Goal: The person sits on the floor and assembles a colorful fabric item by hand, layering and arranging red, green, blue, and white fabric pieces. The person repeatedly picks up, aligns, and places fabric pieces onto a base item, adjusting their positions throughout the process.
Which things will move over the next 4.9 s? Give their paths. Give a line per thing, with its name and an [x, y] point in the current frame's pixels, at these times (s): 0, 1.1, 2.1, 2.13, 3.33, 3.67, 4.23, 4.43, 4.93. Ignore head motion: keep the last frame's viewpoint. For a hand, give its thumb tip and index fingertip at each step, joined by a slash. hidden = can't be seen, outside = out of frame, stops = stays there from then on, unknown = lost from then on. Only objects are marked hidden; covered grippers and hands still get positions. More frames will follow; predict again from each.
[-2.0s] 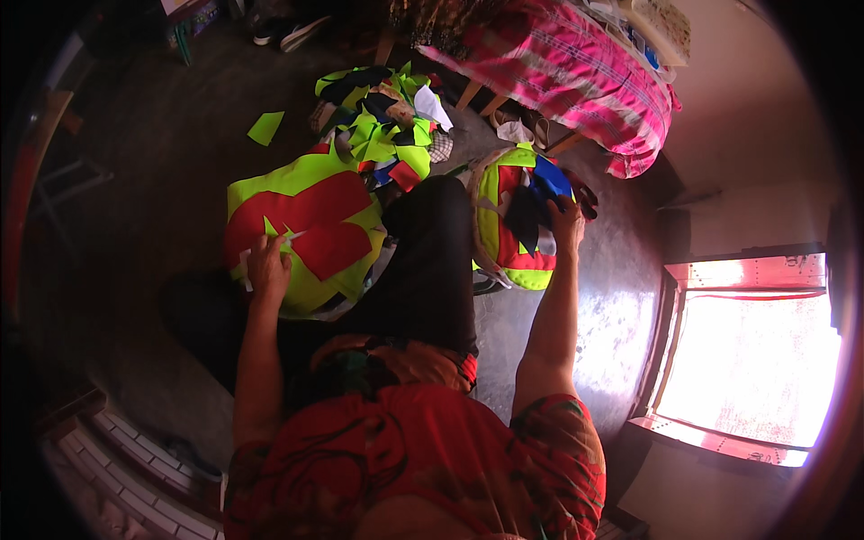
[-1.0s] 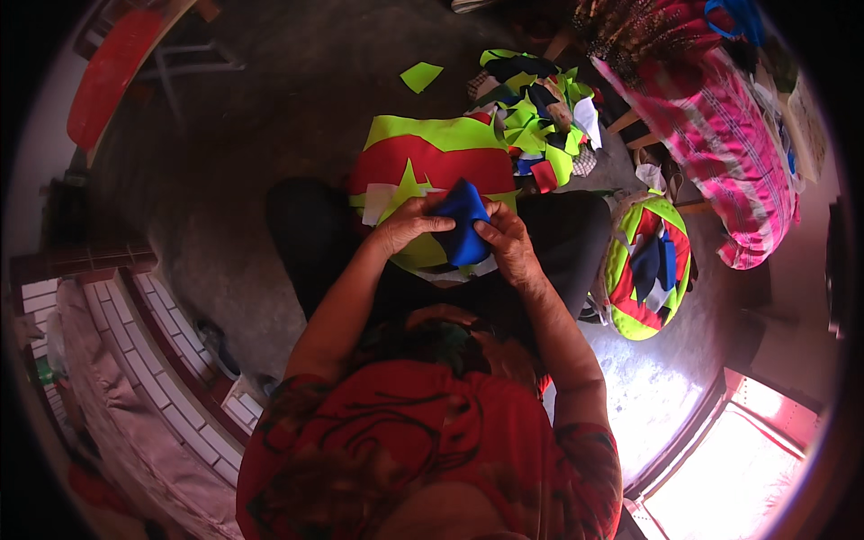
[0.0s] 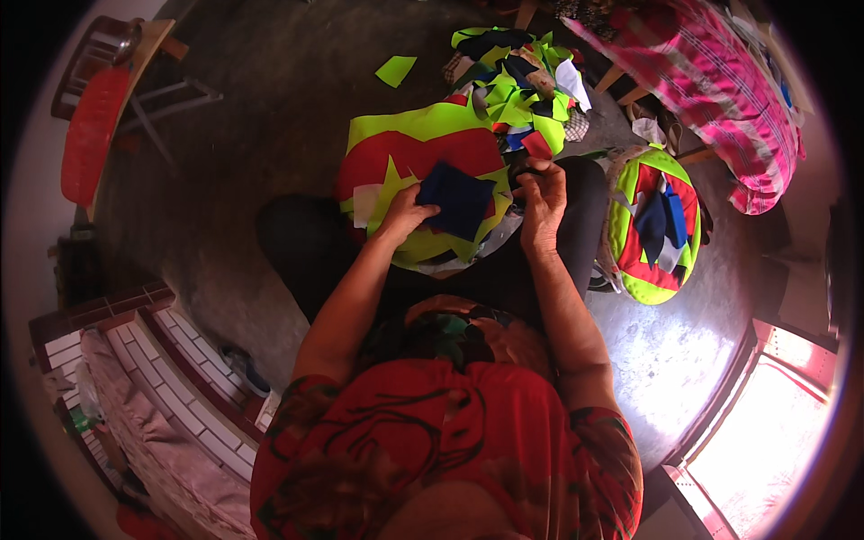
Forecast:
bright blue fabric piece: [674, 215] [674, 215] [674, 215] [674, 215] [669, 204] [664, 209] [583, 154] [485, 185] [454, 194]
left hand: [443, 205]/[439, 186] [444, 213]/[450, 194] [454, 238]/[457, 234] [454, 239]/[457, 235] [450, 229]/[458, 193] unknown
right hand: [525, 175]/[534, 163] [527, 176]/[530, 164] [528, 172]/[530, 165] [529, 171]/[529, 165] [675, 201]/[685, 194] [675, 215]/[681, 213] [615, 165]/[593, 143] [518, 176]/[493, 174] [488, 193]/[489, 176]

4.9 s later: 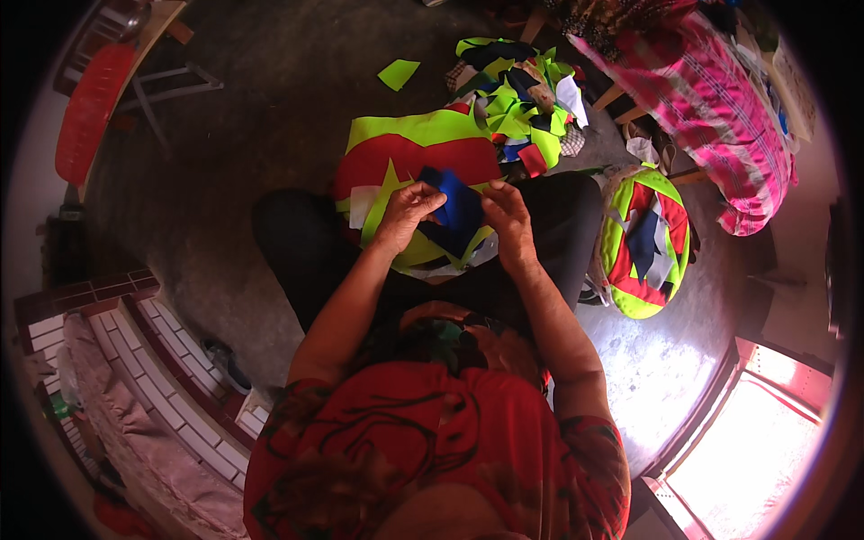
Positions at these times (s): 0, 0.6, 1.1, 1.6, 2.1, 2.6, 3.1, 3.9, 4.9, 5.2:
bright blue fabric piece: [454, 201] [452, 204] [454, 210] [461, 174] [491, 156] [461, 182] [475, 192] stops
left hand: [442, 197]/[442, 200] [455, 212]/[448, 216] [426, 188]/[425, 193] [452, 153]/[448, 157] [470, 139]/[464, 142] [440, 152]/[428, 145] [465, 192]/[464, 161] [466, 197]/[465, 164] [475, 207]/[474, 175] [473, 209]/[472, 178]
right hand: [486, 202]/[488, 186] [457, 224]/[463, 209] [487, 200]/[482, 195] [506, 203]/[521, 180] [450, 228]/[442, 222] [442, 239]/[436, 231] [448, 233]/[442, 226] [508, 136]/[508, 129] [480, 123]/[461, 102] [482, 128]/[470, 120]

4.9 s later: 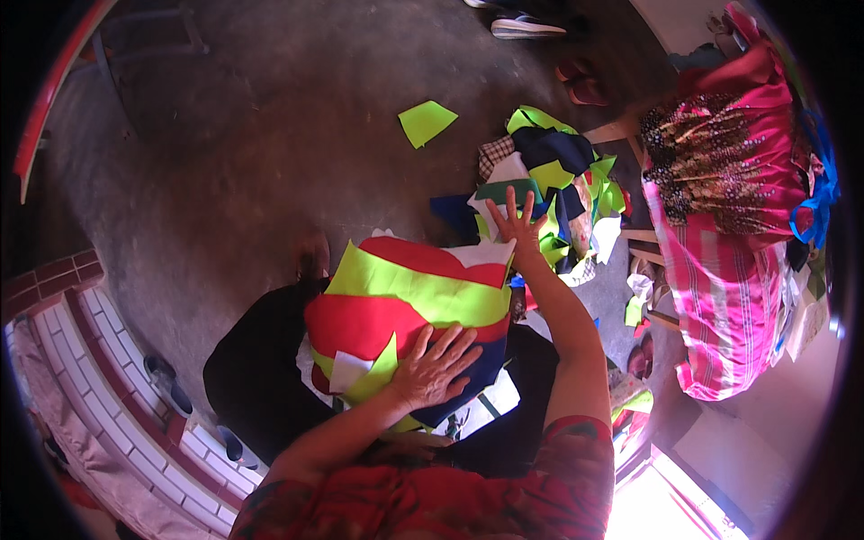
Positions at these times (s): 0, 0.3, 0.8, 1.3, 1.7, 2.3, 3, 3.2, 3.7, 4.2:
long green fabric strip: [508, 193] [508, 193] [528, 184] [607, 187] [679, 178] hidden [617, 459] [615, 471] stops
bunch of mixed fabric scraps: [537, 202] [537, 202] [544, 194] [587, 198] [622, 204] [781, 359] [616, 438] [607, 456] stops
left hand: [466, 381]/[478, 349] [464, 384]/[475, 351] [464, 381]/[476, 348] [465, 377]/[476, 345] [465, 373]/[476, 342] [469, 368]/[481, 340] [457, 357]/[472, 331] [456, 355]/[471, 330] [457, 356]/[474, 332] [436, 386]/[440, 371]
right hand: [499, 231]/[489, 199] [498, 227]/[488, 211] [543, 210]/[542, 198] [609, 208]/[616, 197] [677, 216]/[685, 210] unknown

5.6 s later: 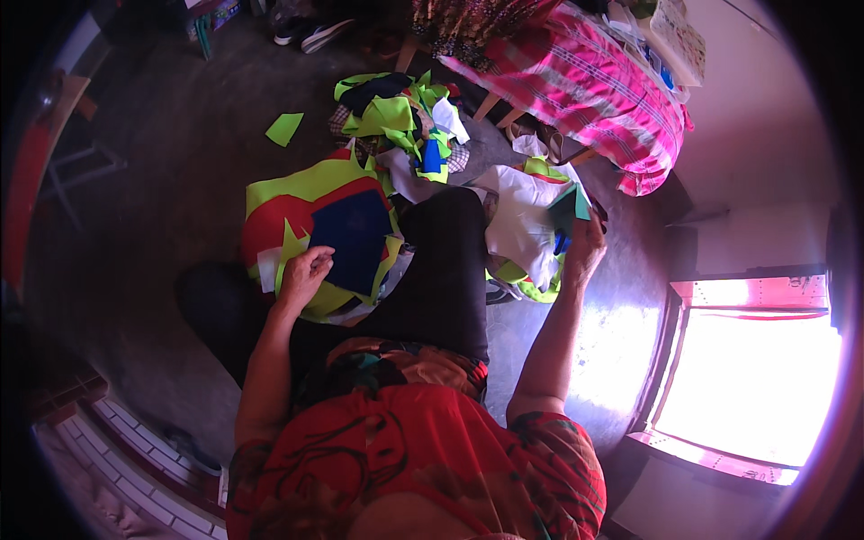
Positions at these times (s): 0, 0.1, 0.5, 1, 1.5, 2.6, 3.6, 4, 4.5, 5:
long green fabric strip: [570, 207] [593, 203] [438, 215] [427, 232] [406, 240] [356, 236] [307, 206] [262, 216] [272, 213] [282, 212]
left hand: [329, 262]/[331, 251] [330, 262]/[332, 250] [324, 249]/[344, 250] [333, 251]/[358, 260] [343, 255]/[345, 255] [345, 244]/[342, 236] [274, 198]/[275, 187] [187, 201]/[189, 195] [209, 200]/[210, 193] [260, 211]/[262, 198]
right hand: [581, 214]/[584, 203] [605, 208]/[607, 197] [383, 230]/[370, 214] [348, 280]/[354, 268] [479, 189]/[487, 178] [358, 220]/[346, 198] [328, 260]/[323, 241] [342, 252]/[339, 242] [350, 227]/[349, 219] [345, 237]/[334, 221]

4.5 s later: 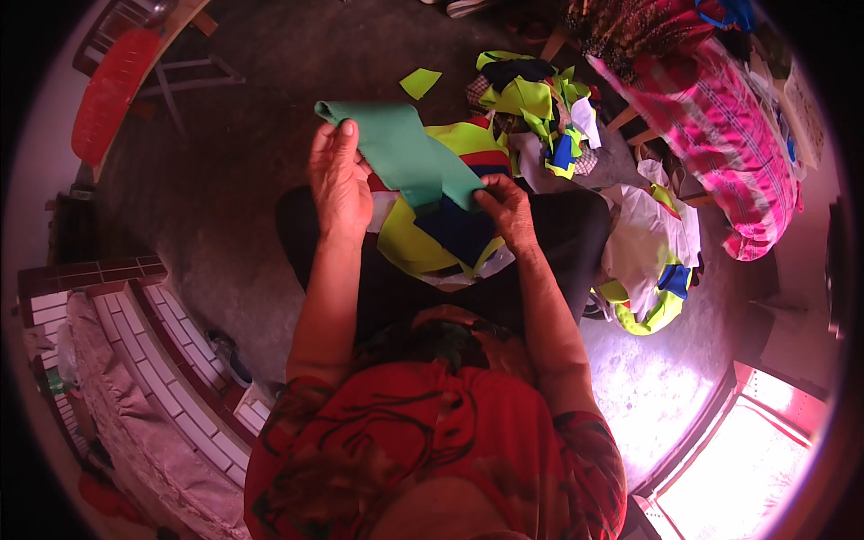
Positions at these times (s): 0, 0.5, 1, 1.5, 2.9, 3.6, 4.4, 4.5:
long green fabric strip: [405, 157] [412, 156] [462, 215] [467, 210] [470, 199] [477, 205] [448, 192] [442, 187]
left hand: [347, 123]/[349, 117] [400, 150]/[406, 138] [456, 206]/[455, 201] [454, 248]/[458, 225] [421, 212]/[425, 210] [416, 243]/[407, 229] [391, 205]/[389, 198] [386, 194]/[383, 186]
right hand: [477, 196]/[478, 187] [472, 203]/[463, 184] [470, 209]/[475, 195] [518, 174]/[506, 174] [563, 172]/[552, 165] [554, 169]/[549, 167] [562, 170]/[555, 166] [562, 168]/[556, 163]

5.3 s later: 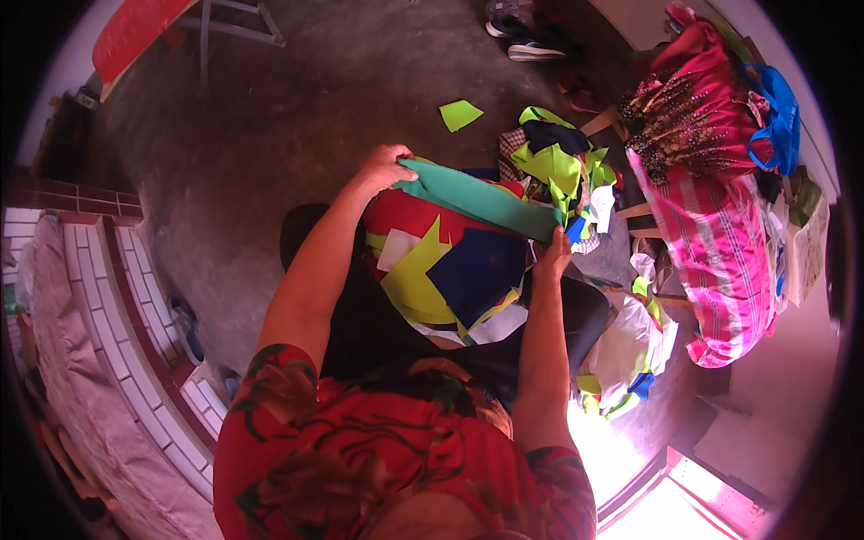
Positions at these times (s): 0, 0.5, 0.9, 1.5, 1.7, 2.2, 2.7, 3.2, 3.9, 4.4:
left hand: [415, 177]/[413, 163] [414, 180]/[418, 166] [425, 210]/[428, 199] [579, 326]/[593, 316] outside outside outside outside outside outside
right hand: [560, 225]/[553, 228] [514, 223]/[541, 205] [490, 244]/[513, 213] [545, 285]/[552, 267] stops

